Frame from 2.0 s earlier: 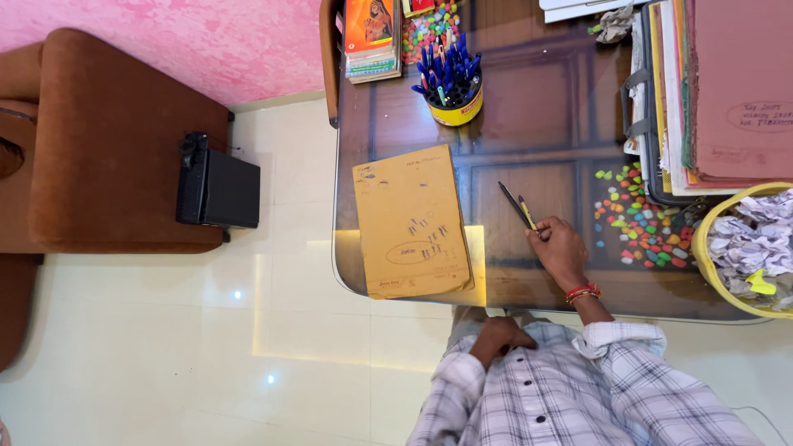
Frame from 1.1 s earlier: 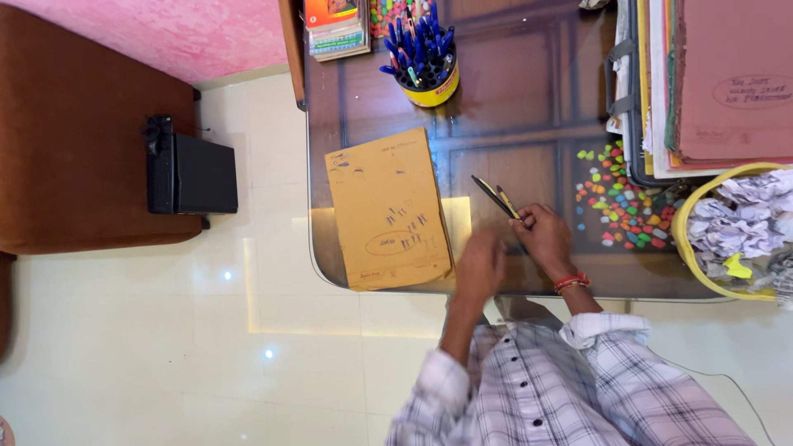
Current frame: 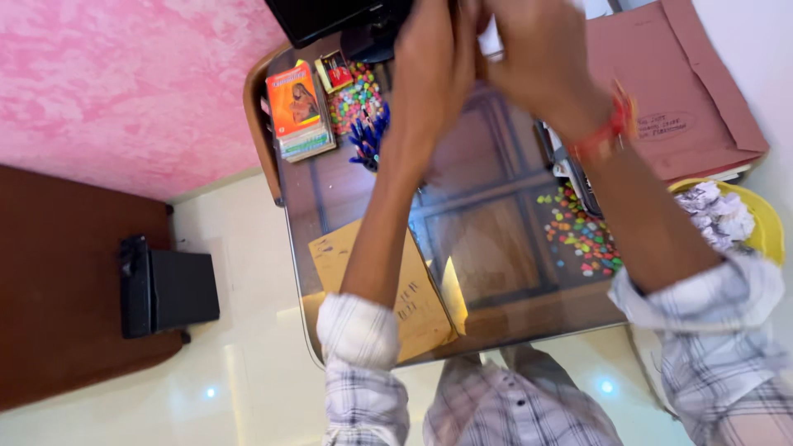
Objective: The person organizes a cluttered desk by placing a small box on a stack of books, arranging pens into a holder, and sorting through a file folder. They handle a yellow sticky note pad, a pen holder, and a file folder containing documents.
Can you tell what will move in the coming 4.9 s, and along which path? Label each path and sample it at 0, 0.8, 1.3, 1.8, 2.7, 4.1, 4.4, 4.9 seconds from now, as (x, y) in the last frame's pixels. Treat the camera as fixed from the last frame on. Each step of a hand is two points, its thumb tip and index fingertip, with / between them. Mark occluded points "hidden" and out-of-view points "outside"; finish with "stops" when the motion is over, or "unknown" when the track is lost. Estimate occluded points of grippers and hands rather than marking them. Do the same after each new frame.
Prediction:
black pen: hidden (430, 270) (423, 244) (484, 242) (496, 264) (496, 264) (501, 268) (461, 297)
gold patterned pen: hidden (461, 269) (465, 253) (494, 249) (518, 268) (533, 253) (534, 241) (501, 257)
left hand: (475, 49)/(464, 10) (446, 276)/(448, 268) (442, 258)/(444, 254) (479, 275)/(489, 252) (399, 233)/(379, 213) (447, 259)/(431, 252) (497, 300)/(489, 288) (447, 315)/(440, 298)
right hand: (487, 71)/(508, 65) (463, 275)/(463, 266) (459, 259)/(462, 253) (484, 268)/(485, 261) (464, 208)/(471, 176) (529, 256)/(536, 252) (529, 246)/(543, 230) (510, 260)/(512, 250)

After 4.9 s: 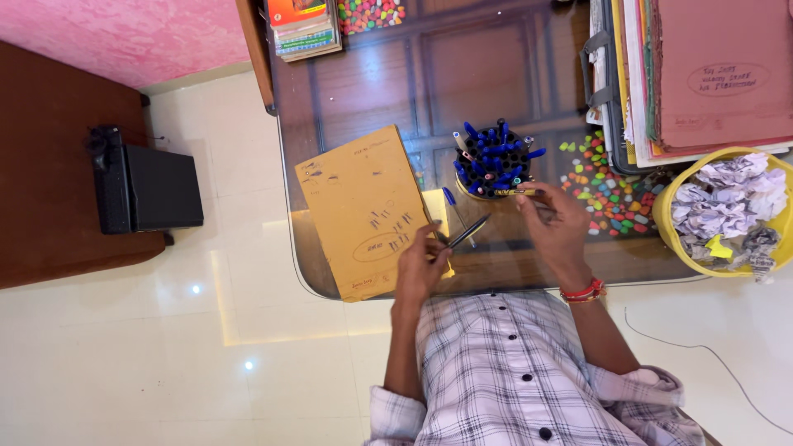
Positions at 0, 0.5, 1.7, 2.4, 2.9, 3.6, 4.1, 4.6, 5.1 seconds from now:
black pen: (463, 235) (409, 211) (511, 119) (483, 118) (482, 116) (485, 120) (493, 108) (487, 119) hidden
gold patterned pen: (512, 192) (497, 184) hidden hidden hidden hidden hidden hidden hidden
left hand: (443, 249)/(437, 230) (395, 224)/(385, 211) (447, 206)/(436, 210) (449, 210)/(437, 216) (448, 209)/(437, 215) (448, 207)/(437, 213) (448, 207)/(437, 214) (449, 207)/(438, 215) (447, 187)/(435, 168)
right hand: (522, 195)/(526, 184) (501, 193)/(506, 178) (514, 135)/(530, 119) (496, 134)/(502, 126) (491, 120)/(496, 114) (487, 130)/(493, 125) (503, 117)/(507, 108) (485, 136)/(492, 119) (502, 139)/(518, 112)

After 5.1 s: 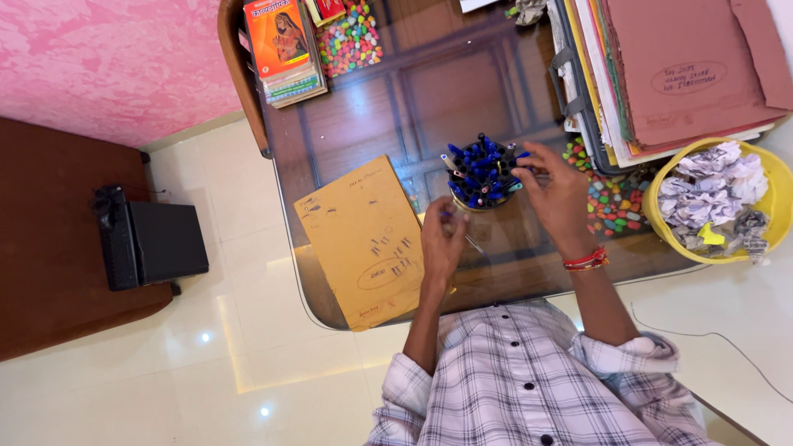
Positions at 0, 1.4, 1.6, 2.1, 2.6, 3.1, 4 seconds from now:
dark blue pen: hidden hidden hidden hidden (452, 205) (450, 210) (480, 206)
clear pen with blue cap: hidden (526, 168) (526, 168) (521, 186) (544, 168) (523, 165) (518, 171)
left hand: (466, 217)/(452, 200) (488, 195)/(488, 180) (467, 192)/(466, 173) (482, 212)/(486, 196) (449, 209)/(443, 199) (441, 215)/(437, 206) (480, 210)/(478, 201)
right hand: (516, 169)/(528, 142) (504, 200)/(504, 173) (495, 209)/(493, 184) (508, 199)/(512, 190) (525, 189)/(533, 180) (502, 188)/(507, 180) (505, 184)/(508, 173)

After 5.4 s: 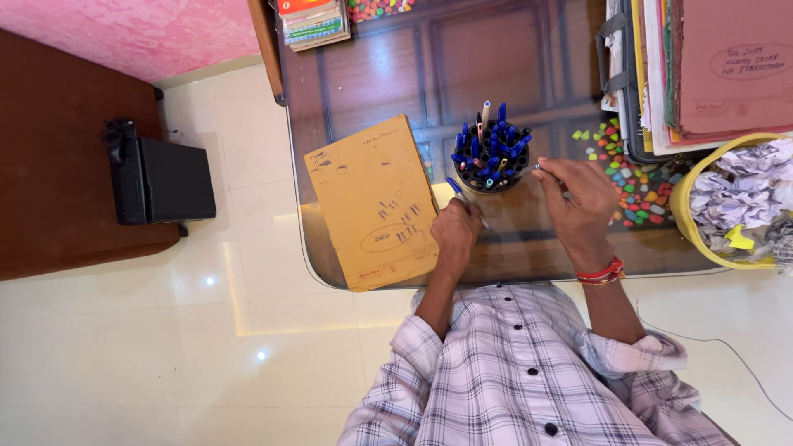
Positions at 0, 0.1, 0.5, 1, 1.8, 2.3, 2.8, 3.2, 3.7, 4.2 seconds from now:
yellow pen holder: (491, 159) (491, 159) (491, 159) (491, 159) (491, 159) (491, 159) (491, 159) (486, 160) (490, 169) (505, 169)
clear pen with blue cap: (466, 202) (464, 200) (457, 195) (499, 200) (517, 175) (469, 174) (455, 177) (435, 184) hidden hidden
pink pen: hidden hidden hidden hidden (423, 174) (414, 207) (412, 214) (412, 216) (431, 218) (460, 206)
left hand: (474, 204)/(464, 211) (471, 202)/(461, 208) (463, 205)/(455, 204) (472, 194)/(469, 180) (410, 172)/(411, 159) (398, 200)/(400, 192) (398, 207)/(401, 199) (400, 208)/(404, 201) (426, 208)/(429, 200) (465, 208)/(464, 196)
right hand: (536, 170)/(545, 163) (535, 171)/(543, 163) (532, 180)/(529, 165) (507, 203)/(509, 184) (516, 189)/(520, 173) (484, 181)/(484, 167) (482, 180)/(482, 165) (471, 191)/(469, 177) (493, 209)/(495, 200) (484, 215)/(483, 200)

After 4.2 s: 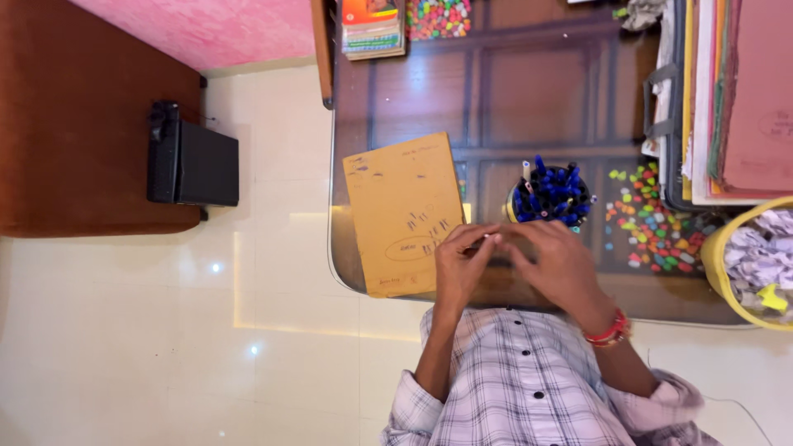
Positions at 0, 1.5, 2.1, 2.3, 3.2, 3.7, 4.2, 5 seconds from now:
pink pen: (492, 237) (554, 207) (550, 205) (550, 205) hidden hidden hidden hidden
clear pen with blue cap: hidden (484, 220) (476, 222) (486, 224) (488, 224) (584, 222) (644, 212) (564, 233)
left hand: (497, 240)/(497, 228) (455, 221)/(446, 210) (458, 228)/(450, 215) (461, 227)/(453, 214) (469, 228)/(463, 214) (508, 208)/(504, 187) (495, 208)/(490, 194) (500, 224)/(496, 209)
right hand: (515, 249)/(516, 234) (561, 199)/(564, 183) (558, 201)/(560, 191) (557, 200)/(560, 190) (557, 213)/(543, 188) (557, 228)/(559, 202) (586, 228)/(616, 199) (533, 225)/(536, 215)

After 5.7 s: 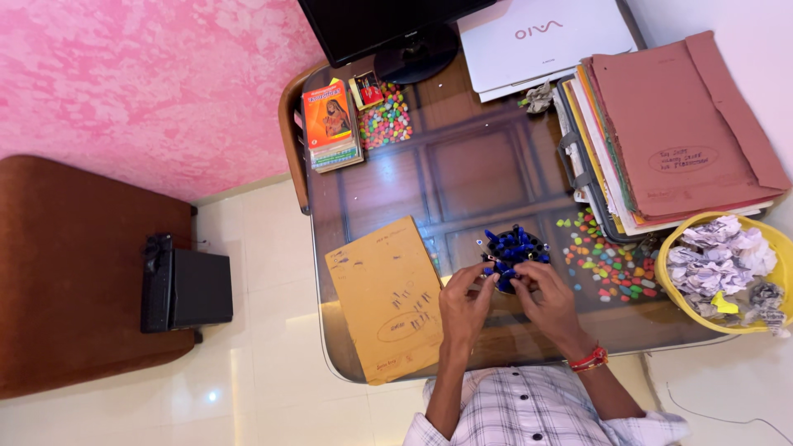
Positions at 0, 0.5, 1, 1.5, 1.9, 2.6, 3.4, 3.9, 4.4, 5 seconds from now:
yellow pen holder: (515, 258) (515, 258) (519, 258) (523, 270) (523, 269) (522, 270) (524, 271) (519, 268) (518, 268) (502, 268)
clear pen with blue cap: (513, 273) (519, 299) stops
white pen: (483, 247) (483, 247) (483, 247) (494, 270) (488, 260) (499, 263) (501, 254) (505, 277) stops
clear pen with blue cap: hidden hidden hidden hidden hidden hidden hidden (490, 255) (462, 243) (462, 252)
left hand: (495, 277)/(489, 263) (488, 271)/(482, 258) (476, 274)/(481, 253) (490, 271)/(485, 258) (482, 263)/(479, 250) (498, 267)/(497, 238) (497, 265)/(503, 234) (475, 263)/(476, 236) (450, 247)/(451, 237) (458, 254)/(458, 243)
right hand: (516, 281)/(521, 266) (555, 252)/(559, 232) (553, 250)/(550, 237) (549, 262)/(546, 237) (552, 260)/(548, 236) (548, 264)/(545, 238) (550, 263)/(547, 238) (551, 264)/(548, 239) (549, 262)/(548, 238) (533, 260)/(531, 235)

